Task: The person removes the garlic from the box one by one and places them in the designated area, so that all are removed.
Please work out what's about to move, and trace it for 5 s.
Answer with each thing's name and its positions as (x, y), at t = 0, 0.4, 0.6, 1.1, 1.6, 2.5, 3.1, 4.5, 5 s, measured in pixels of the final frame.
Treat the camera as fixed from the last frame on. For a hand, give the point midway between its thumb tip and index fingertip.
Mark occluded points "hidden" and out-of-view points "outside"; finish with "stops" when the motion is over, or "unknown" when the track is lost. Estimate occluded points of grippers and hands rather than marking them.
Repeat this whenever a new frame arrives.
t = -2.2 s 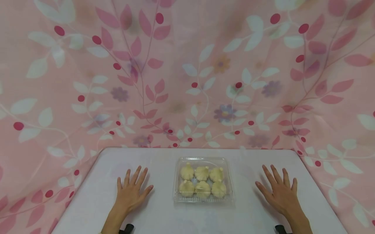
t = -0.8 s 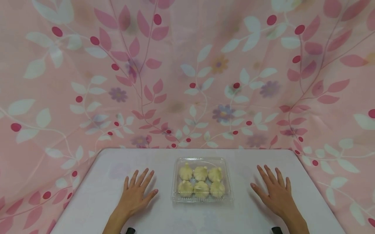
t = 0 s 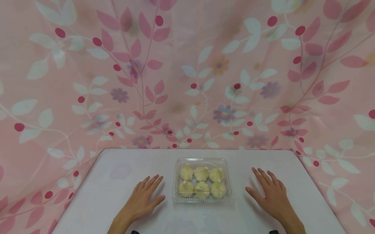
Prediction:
left hand: (161, 188) (164, 190) (165, 190) (167, 192) (169, 193) (170, 192) (169, 194) stops
right hand: (249, 179) (244, 183) (242, 184) (239, 187) (236, 192) (232, 197) (231, 201) stops

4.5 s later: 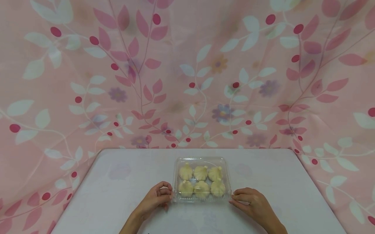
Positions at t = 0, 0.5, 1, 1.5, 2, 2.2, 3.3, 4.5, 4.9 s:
right hand: (230, 203) (230, 203) (229, 202) (230, 203) (229, 201) (229, 200) (230, 196) (232, 171) (230, 162)

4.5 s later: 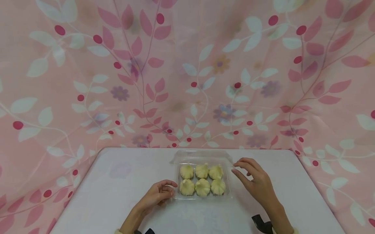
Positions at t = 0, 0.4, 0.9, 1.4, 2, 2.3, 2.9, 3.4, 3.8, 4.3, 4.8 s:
left hand: (174, 191) (174, 194) (174, 197) (173, 198) (173, 199) (173, 199) (172, 200) (172, 204) (172, 206) (172, 208) (172, 209)
right hand: (233, 171) (232, 162) (231, 161) (228, 162) (227, 161) (227, 161) (226, 164) (225, 168) (226, 170) (226, 171) (225, 173)

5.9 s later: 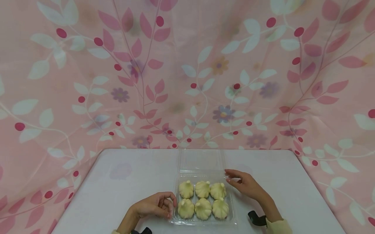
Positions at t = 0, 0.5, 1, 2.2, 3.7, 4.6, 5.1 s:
garlic bulb: (220, 209) (220, 209) (220, 209) (220, 209) (220, 209) (221, 216) (221, 219)
left hand: (171, 213) (172, 210) (171, 196) stops
right hand: (225, 177) (226, 174) (226, 178) (222, 197) (220, 203) stops

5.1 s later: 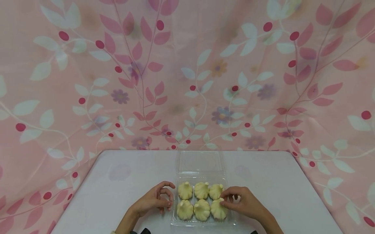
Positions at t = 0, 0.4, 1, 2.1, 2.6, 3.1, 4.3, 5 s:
garlic bulb: (219, 209) (220, 206) (225, 197) (234, 186) (236, 183) (238, 180) stops
right hand: (220, 203) (223, 199) (229, 191) (240, 179) (242, 176) (244, 173) stops

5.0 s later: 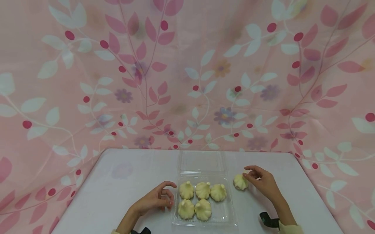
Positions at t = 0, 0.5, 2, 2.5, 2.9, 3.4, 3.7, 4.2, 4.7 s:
right hand: (244, 173) (244, 173) (224, 184) (216, 189) (211, 193) (207, 198) (205, 201) (202, 204) (200, 207)

